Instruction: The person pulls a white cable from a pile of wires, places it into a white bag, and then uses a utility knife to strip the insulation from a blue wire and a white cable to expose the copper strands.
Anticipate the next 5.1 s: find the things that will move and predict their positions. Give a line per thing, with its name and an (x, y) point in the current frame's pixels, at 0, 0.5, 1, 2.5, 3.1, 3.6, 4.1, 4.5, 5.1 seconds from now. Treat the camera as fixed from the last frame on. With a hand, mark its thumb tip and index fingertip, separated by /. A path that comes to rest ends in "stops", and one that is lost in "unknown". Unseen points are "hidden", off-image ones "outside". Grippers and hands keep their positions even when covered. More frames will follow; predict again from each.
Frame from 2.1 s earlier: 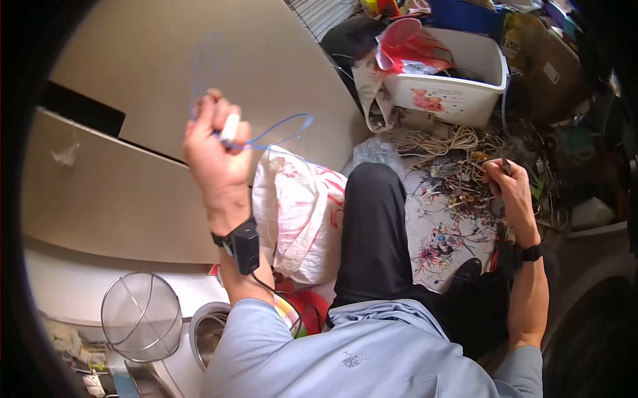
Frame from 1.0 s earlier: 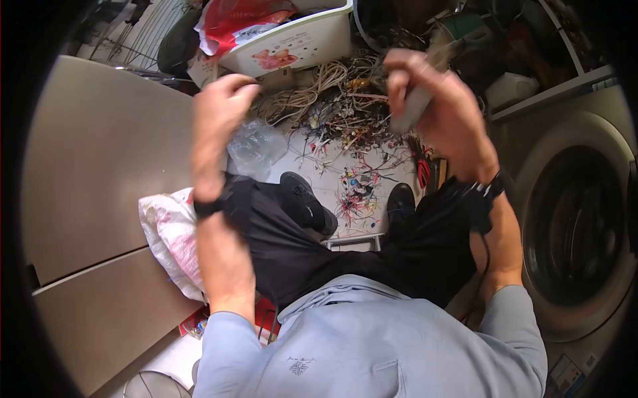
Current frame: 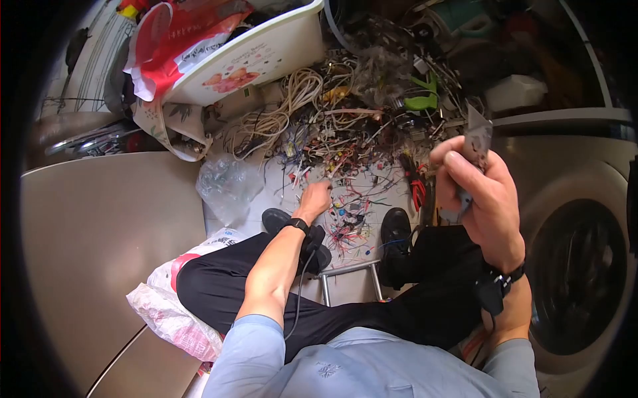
utility knife: (476, 151) (444, 213) (533, 280) (465, 307) (459, 302) (458, 305) (454, 305) (453, 308) (451, 310)
thin gray copper-core wire: (330, 184) (384, 205) (437, 308) (461, 286) (455, 286) (450, 295) (446, 298) (452, 295) (451, 290)
left hand: (327, 190)/(329, 188) (373, 208)/(374, 204) (399, 307)/(399, 301) (445, 299)/(439, 294) (437, 297)/(433, 294) (425, 312)/(422, 310) (417, 318)/(413, 316) (437, 309)/(432, 302) (435, 301)/(431, 296)
right hand: (452, 156)/(434, 161) (433, 209)/(416, 218) (516, 279)/(503, 274) (460, 313)/(480, 301) (456, 309)/(469, 300) (454, 311)/(468, 302) (453, 310)/(466, 304) (451, 313)/(463, 307) (449, 314)/(460, 310)

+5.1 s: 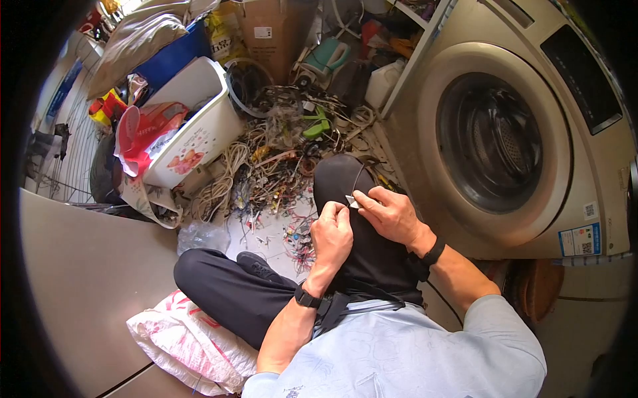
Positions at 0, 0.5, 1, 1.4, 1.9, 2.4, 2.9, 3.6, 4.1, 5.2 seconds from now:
thin gray copper-core wire: (352, 195) (352, 194) (352, 200) (352, 204) (350, 213) (351, 207) (353, 210) (352, 220) (345, 232) (354, 218)
left hand: (344, 208)/(344, 210) (345, 209)/(345, 209) (343, 224)/(343, 226) (339, 243)/(339, 245) (333, 258)/(333, 259) (352, 222)/(343, 217) (349, 223)/(348, 222) (338, 261)/(337, 257) (323, 280)/(322, 277) (350, 226)/(350, 228)
right hand: (363, 211)/(358, 195) (363, 208)/(359, 191) (364, 207)/(361, 190) (367, 206)/(363, 190) (366, 210)/(363, 193) (365, 211)/(362, 194) (366, 210)/(363, 193) (369, 208)/(367, 191) stops

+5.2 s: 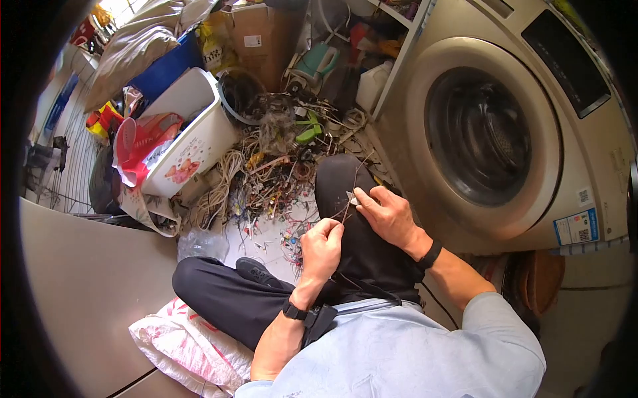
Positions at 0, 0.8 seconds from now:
thin gray copper-core wire: (344, 218) (337, 230)
left hand: (340, 226)/(341, 228) (327, 251)/(330, 255)

